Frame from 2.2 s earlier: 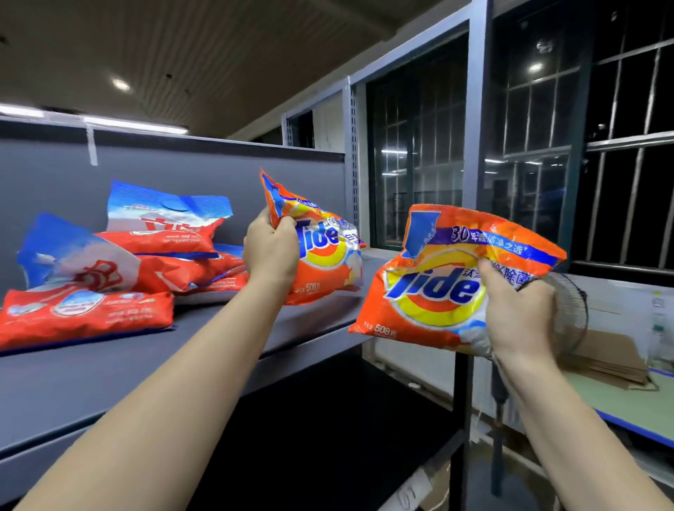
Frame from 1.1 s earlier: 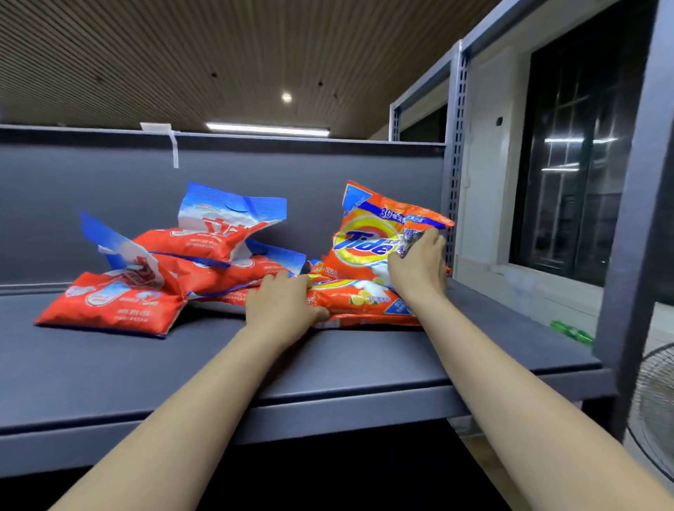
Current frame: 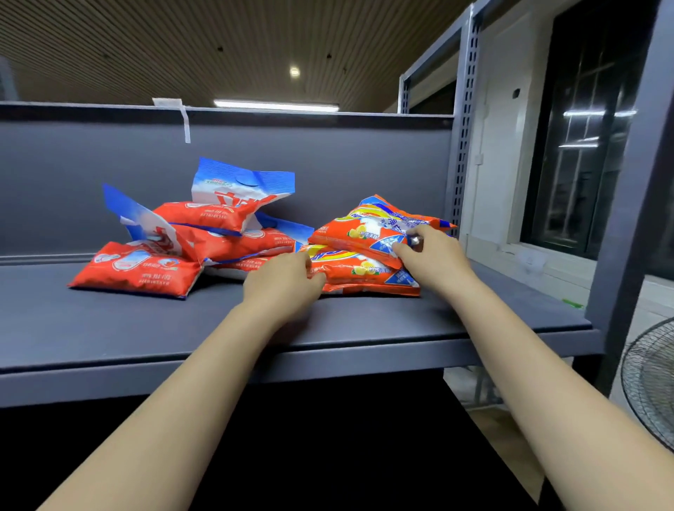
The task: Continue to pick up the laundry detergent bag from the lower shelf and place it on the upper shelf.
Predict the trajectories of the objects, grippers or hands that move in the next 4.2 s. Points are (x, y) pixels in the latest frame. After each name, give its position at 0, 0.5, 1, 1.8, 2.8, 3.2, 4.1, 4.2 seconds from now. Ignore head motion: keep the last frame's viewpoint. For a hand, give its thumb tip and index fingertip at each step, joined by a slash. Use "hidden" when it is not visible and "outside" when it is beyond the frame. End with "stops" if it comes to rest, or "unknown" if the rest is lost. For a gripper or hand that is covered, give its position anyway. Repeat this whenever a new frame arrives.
left hand: (322, 267)/(310, 264) (177, 287)/(174, 287) outside outside outside outside outside outside
right hand: (396, 238)/(406, 229) (306, 306)/(315, 284) outside outside outside outside outside outside

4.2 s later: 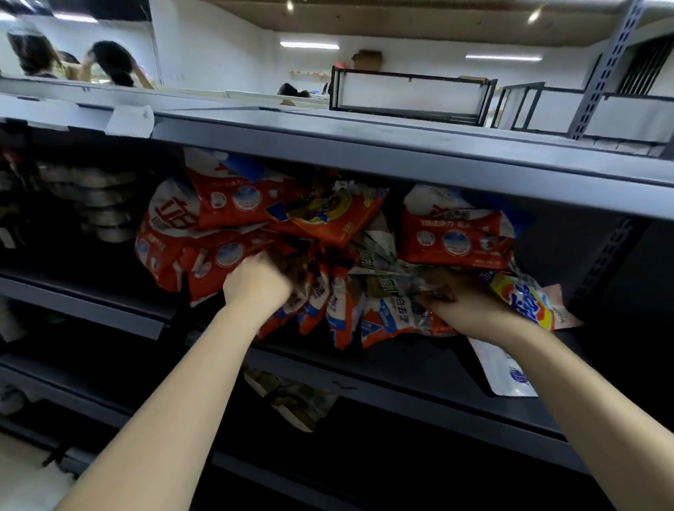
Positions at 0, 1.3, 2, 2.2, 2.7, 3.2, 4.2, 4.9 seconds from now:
red, white and blue Liby detergent bag: (171, 227) (168, 184) (109, 188) (123, 189) (149, 189) (151, 199) (301, 295) outside
red, white and blue Liby detergent bag: (237, 194) (237, 194) (237, 194) (237, 186) (243, 190) (243, 199) (460, 333) hidden
left hand: (289, 263)/(277, 262) (91, 157)/(104, 166) (12, 168)/(49, 182) (34, 166)/(68, 186) (73, 165)/(95, 176) (66, 171)/(87, 185) (223, 244)/(240, 276) outside
right hand: (414, 292)/(415, 272) (264, 217)/(276, 214) (216, 207)/(236, 211) (246, 189)/(271, 184) (233, 186)/(264, 197) (267, 173)/(268, 184) (634, 358)/(560, 383) unknown

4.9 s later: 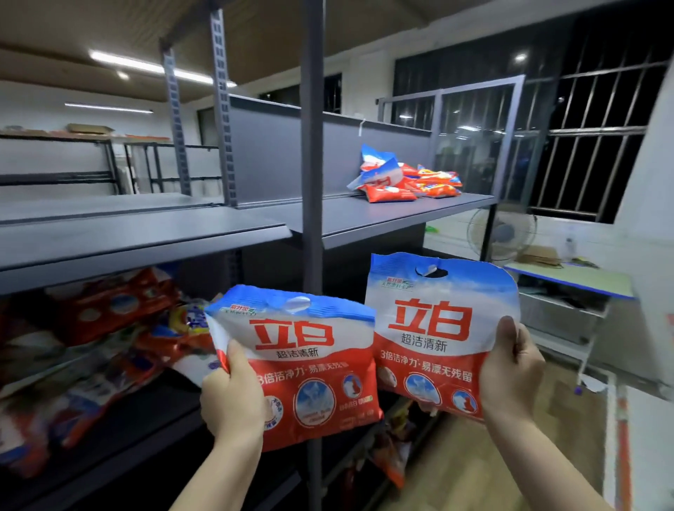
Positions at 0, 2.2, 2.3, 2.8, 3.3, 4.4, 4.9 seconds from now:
red, white and blue Liby detergent bag: (300, 363) (357, 172) (348, 176) (354, 193) (351, 194) stops
red, white and blue Liby detergent bag: (437, 332) (505, 182) (498, 173) (420, 141) (390, 153) stops
left hand: (229, 341)/(258, 371) (369, 159)/(351, 164) (379, 174)/(355, 166) (399, 184)/(379, 176) (396, 180)/(373, 177) (410, 195)/(403, 201) (422, 241)/(411, 246)
right hand: (511, 315)/(489, 337) (536, 172)/(525, 182) (530, 166)/(518, 172) (442, 145)/(436, 143) (397, 172)/(394, 162) (434, 204)/(423, 197) (450, 236)/(432, 234)

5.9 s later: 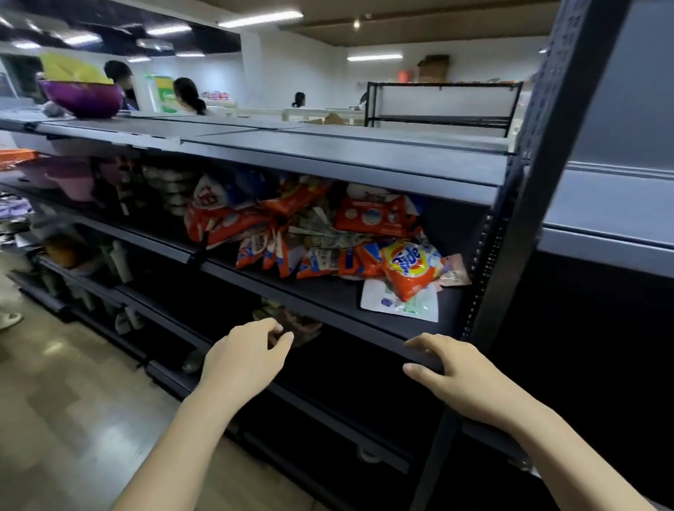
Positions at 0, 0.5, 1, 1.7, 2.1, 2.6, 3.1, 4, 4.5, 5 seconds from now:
red, white and blue Liby detergent bag: (209, 205) (209, 205) (209, 205) (209, 204) (200, 204) (192, 211) (173, 199) (237, 254) (343, 269) outside
red, white and blue Liby detergent bag: (238, 224) (238, 224) (238, 224) (238, 224) (233, 226) (227, 218) (220, 205) (331, 300) (626, 491) hidden
left hand: (290, 325)/(285, 324) (207, 272)/(206, 275) (183, 239)/(183, 239) (194, 209)/(197, 212) (190, 206)/(195, 201) (170, 218)/(171, 214) (150, 199)/(158, 205) (213, 230)/(222, 246) (299, 223)/(310, 249) (565, 169)/(581, 196)
right hand: (403, 364)/(401, 346) (302, 284)/(305, 275) (240, 251)/(246, 246) (224, 219)/(228, 216) (220, 208)/(224, 209) (216, 195)/(212, 203) (223, 193)/(220, 202) (327, 312)/(329, 337) outside unknown

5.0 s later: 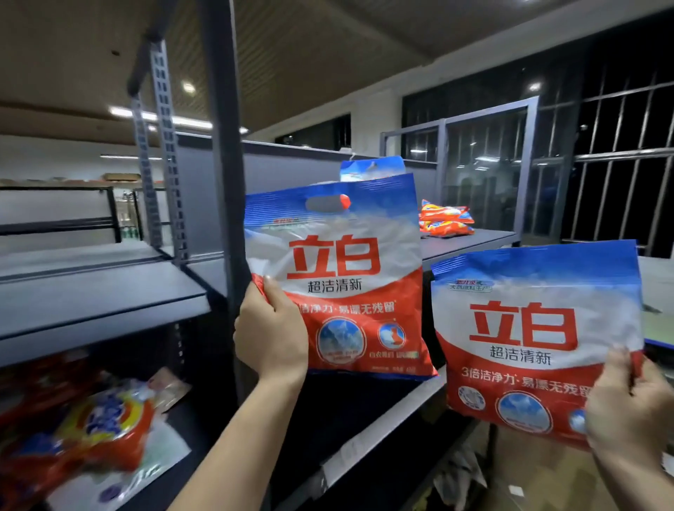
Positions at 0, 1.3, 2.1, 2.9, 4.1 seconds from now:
red, white and blue Liby detergent bag: (337, 276) (333, 220) (335, 205) stops
red, white and blue Liby detergent bag: (537, 339) (423, 214) (410, 223) (429, 217) hidden
left hand: (258, 277)/(270, 289) (352, 214)/(355, 224) (373, 206)/(362, 209) (390, 221)/(382, 228) (272, 452)/(253, 463)
right hand: (629, 344)/(604, 355) (451, 207)/(449, 212) (420, 232)/(417, 223) (434, 233)/(431, 227) (378, 388)/(353, 374)

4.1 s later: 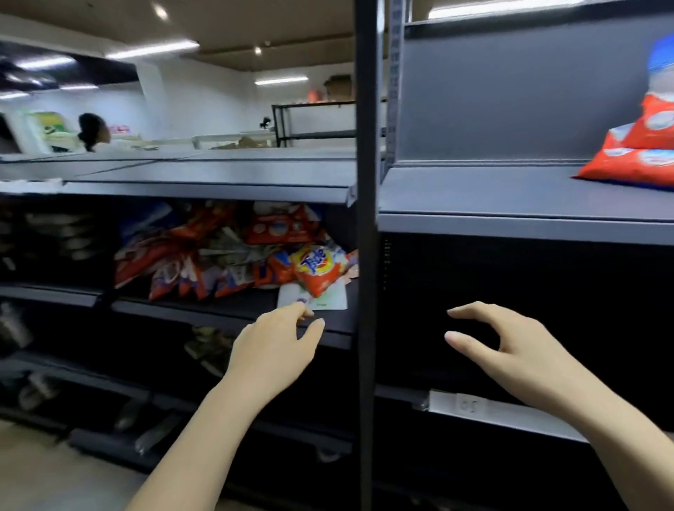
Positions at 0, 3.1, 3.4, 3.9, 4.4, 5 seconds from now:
red, white and blue Liby detergent bag: (147, 244) (106, 228) (63, 221) (59, 235) (125, 273) (369, 257)
red, white and blue Liby detergent bag: (282, 225) (218, 226) (188, 236) (142, 262) (208, 360) outside
left hand: (322, 314)/(316, 315) (110, 241)/(114, 241) (76, 229)/(92, 238) (118, 246)/(135, 254) (206, 282)/(233, 291) (396, 238)/(418, 254)
right hand: (445, 335)/(440, 310) (247, 221)/(260, 228) (236, 239)/(234, 258) (214, 275)/(222, 293) (354, 421)/(352, 449) outside

